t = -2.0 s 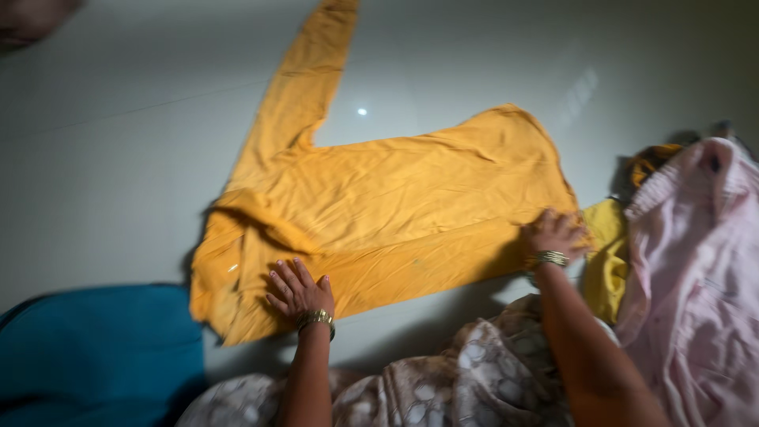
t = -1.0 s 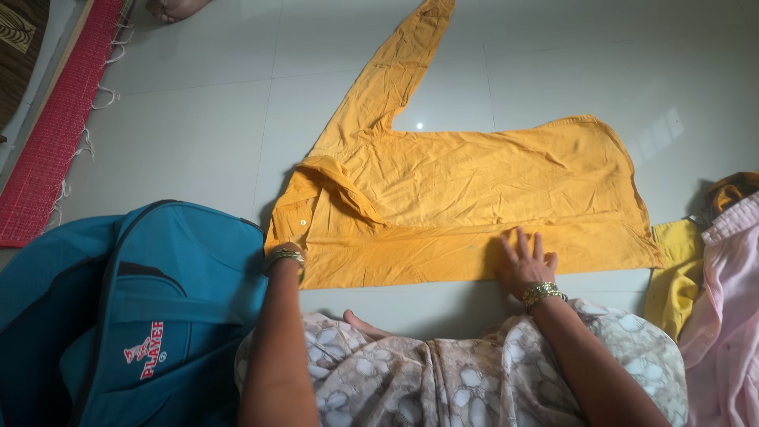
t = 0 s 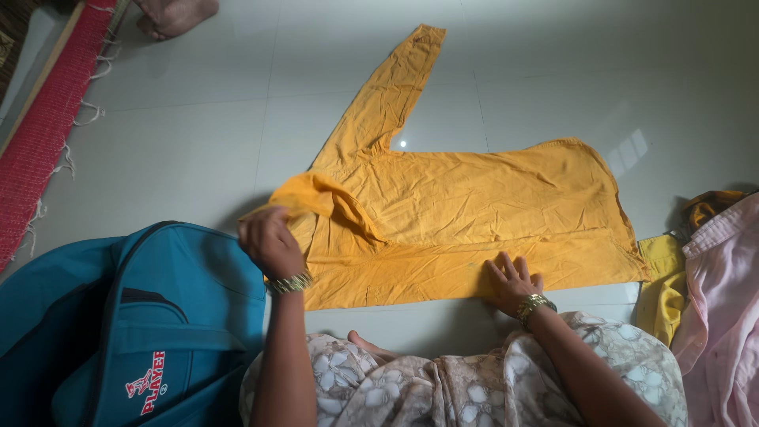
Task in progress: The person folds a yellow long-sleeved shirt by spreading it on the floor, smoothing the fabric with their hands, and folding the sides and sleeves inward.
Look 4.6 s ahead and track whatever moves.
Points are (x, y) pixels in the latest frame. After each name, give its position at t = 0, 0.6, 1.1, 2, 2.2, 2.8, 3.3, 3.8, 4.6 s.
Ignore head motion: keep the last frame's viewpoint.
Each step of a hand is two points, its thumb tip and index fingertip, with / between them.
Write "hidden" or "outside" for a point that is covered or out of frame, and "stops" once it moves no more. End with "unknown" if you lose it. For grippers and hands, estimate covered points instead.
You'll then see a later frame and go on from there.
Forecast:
yellow long-sleeved shirt: (436, 216) (427, 219) (422, 221) (416, 223) (414, 225) (421, 222) (421, 217) (432, 217) (429, 218)
left hand: (276, 216)/(285, 213) (443, 317)/(445, 304) (419, 282)/(427, 266) (337, 268)/(320, 247) (347, 305)/(341, 298) (381, 251)/(358, 241) (346, 239)/(353, 241) (320, 240)/(328, 250) (317, 251)/(314, 256)
right hand: (480, 306)/(489, 261) (441, 297)/(438, 279) (457, 291)/(462, 266) (461, 152)/(479, 152) (446, 130)/(470, 137) (377, 108)/(384, 99) (445, 175)/(424, 181) (553, 275)/(540, 270) (527, 268)/(528, 249)

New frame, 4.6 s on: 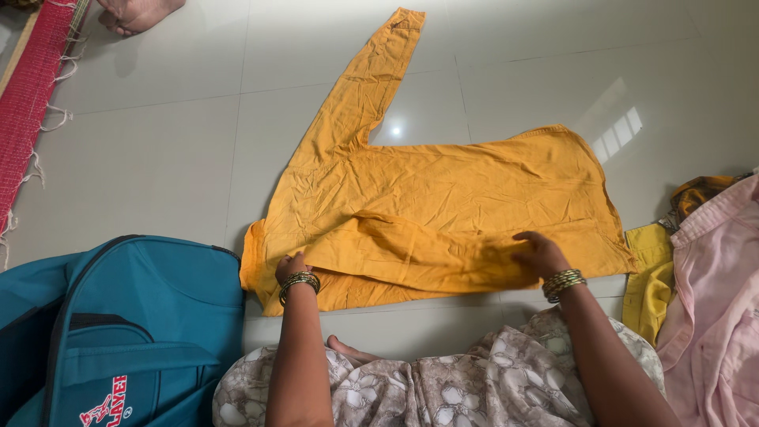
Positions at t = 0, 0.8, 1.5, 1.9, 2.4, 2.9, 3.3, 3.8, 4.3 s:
left hand: (301, 251)/(298, 256) (323, 227)/(317, 219) (361, 267)/(364, 264) (366, 278)/(361, 272) (401, 256)/(405, 236) (339, 243)/(320, 224) (313, 258)/(300, 254) (320, 237)/(317, 234) (381, 254)/(365, 231)
right hand: (513, 262)/(514, 243) (518, 254)/(514, 244) (508, 256)/(506, 253) (506, 254)/(506, 248) (451, 279)/(437, 253) (454, 281)/(440, 254) (456, 279)/(442, 254) (455, 282)/(457, 267) (407, 291)/(402, 260)

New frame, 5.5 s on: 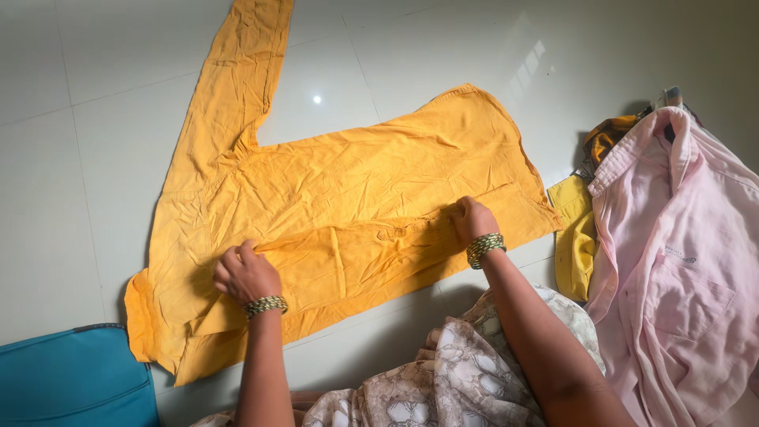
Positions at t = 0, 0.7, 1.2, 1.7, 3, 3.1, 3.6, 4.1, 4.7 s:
left hand: (259, 255)/(252, 245) (316, 266)/(303, 254) (304, 257)/(297, 258) (346, 270)/(331, 240) (272, 244)/(244, 227) (256, 244)/(223, 231) (291, 222)/(272, 198) stops
right hand: (451, 212)/(458, 205) (489, 194)/(486, 192) (494, 186)/(493, 185) (366, 256)/(349, 239) (369, 220)/(381, 184) (390, 195)/(405, 162) (380, 189)/(376, 159) (390, 119)/(397, 94) (399, 181)/(401, 151)

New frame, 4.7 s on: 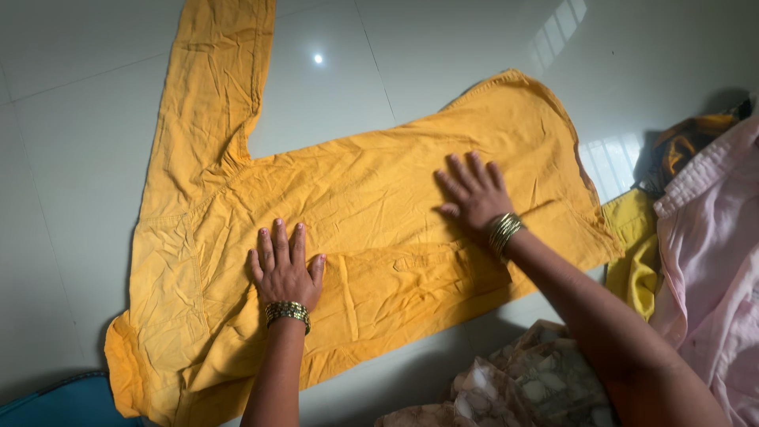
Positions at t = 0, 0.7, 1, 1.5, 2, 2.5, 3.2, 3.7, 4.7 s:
left hand: (321, 255)/(299, 223) (340, 255)/(330, 223) (312, 238)/(295, 206) (208, 261)/(175, 239) (202, 288)/(166, 265) (215, 258)/(183, 236) (227, 252)/(205, 223) (337, 239)/(333, 210) (174, 271)/(133, 253)
right hand: (441, 202)/(444, 164) (417, 266)/(417, 223) stops

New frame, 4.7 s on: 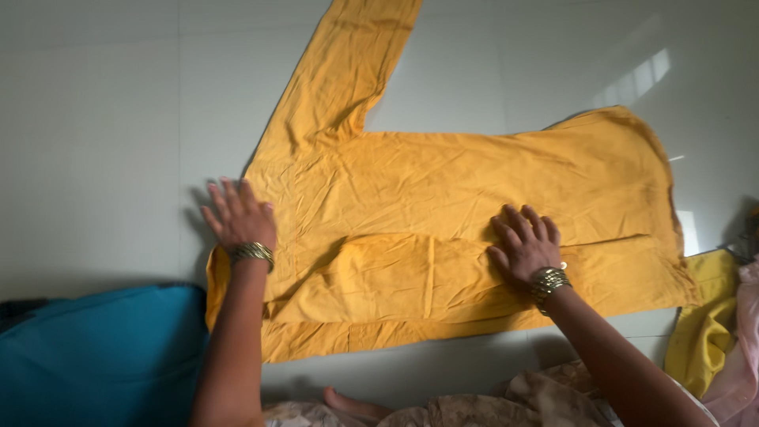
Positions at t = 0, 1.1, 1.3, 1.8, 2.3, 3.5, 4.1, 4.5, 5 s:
yellow long-sleeved shirt: (425, 221) (425, 221) (425, 221) (425, 221) (425, 221) (425, 221) (432, 207) (431, 201) (427, 197)
left hand: (264, 200)/(235, 175) (403, 168)/(396, 133) (394, 152)/(372, 122) (327, 140)/(298, 114) (381, 253)/(365, 220) (430, 347)/(417, 324) (265, 319)/(257, 308) (254, 332)/(246, 324) (271, 329)/(258, 310)
right hand: (491, 246)/(496, 212) (427, 182)/(434, 149) (433, 148)/(443, 118) (603, 114)/(626, 93) (586, 217)/(616, 198) (502, 327)/(499, 305) (494, 327)/(493, 297) stops

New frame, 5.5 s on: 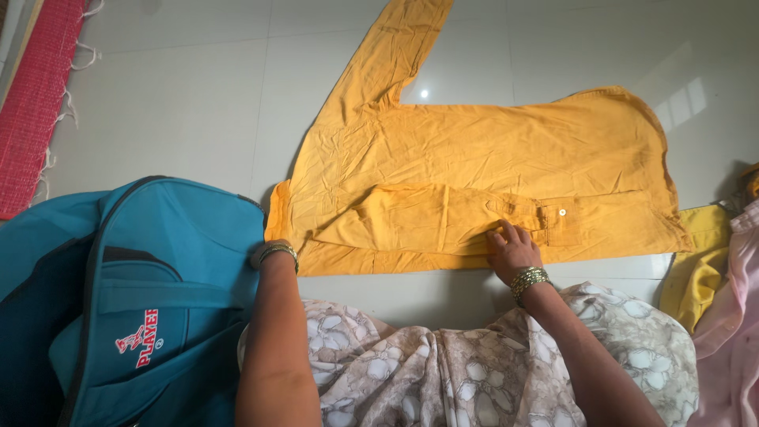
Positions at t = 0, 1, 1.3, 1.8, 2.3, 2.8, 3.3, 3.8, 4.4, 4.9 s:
left hand: (290, 260)/(285, 252) (385, 212)/(359, 190) (382, 201)/(360, 174) (386, 212)/(367, 189) (414, 197)/(415, 173) (372, 162)/(349, 149) (360, 167)/(345, 149) (381, 154)/(370, 137) (352, 144)/(346, 131) (359, 154)/(365, 142)
right hand: (489, 260)/(489, 233) (459, 243)/(461, 214) (482, 230)/(488, 218) (519, 225)/(530, 194) (475, 198)/(466, 182) (518, 158)/(539, 137) (498, 195)/(509, 168) (486, 192)/(497, 168) stops

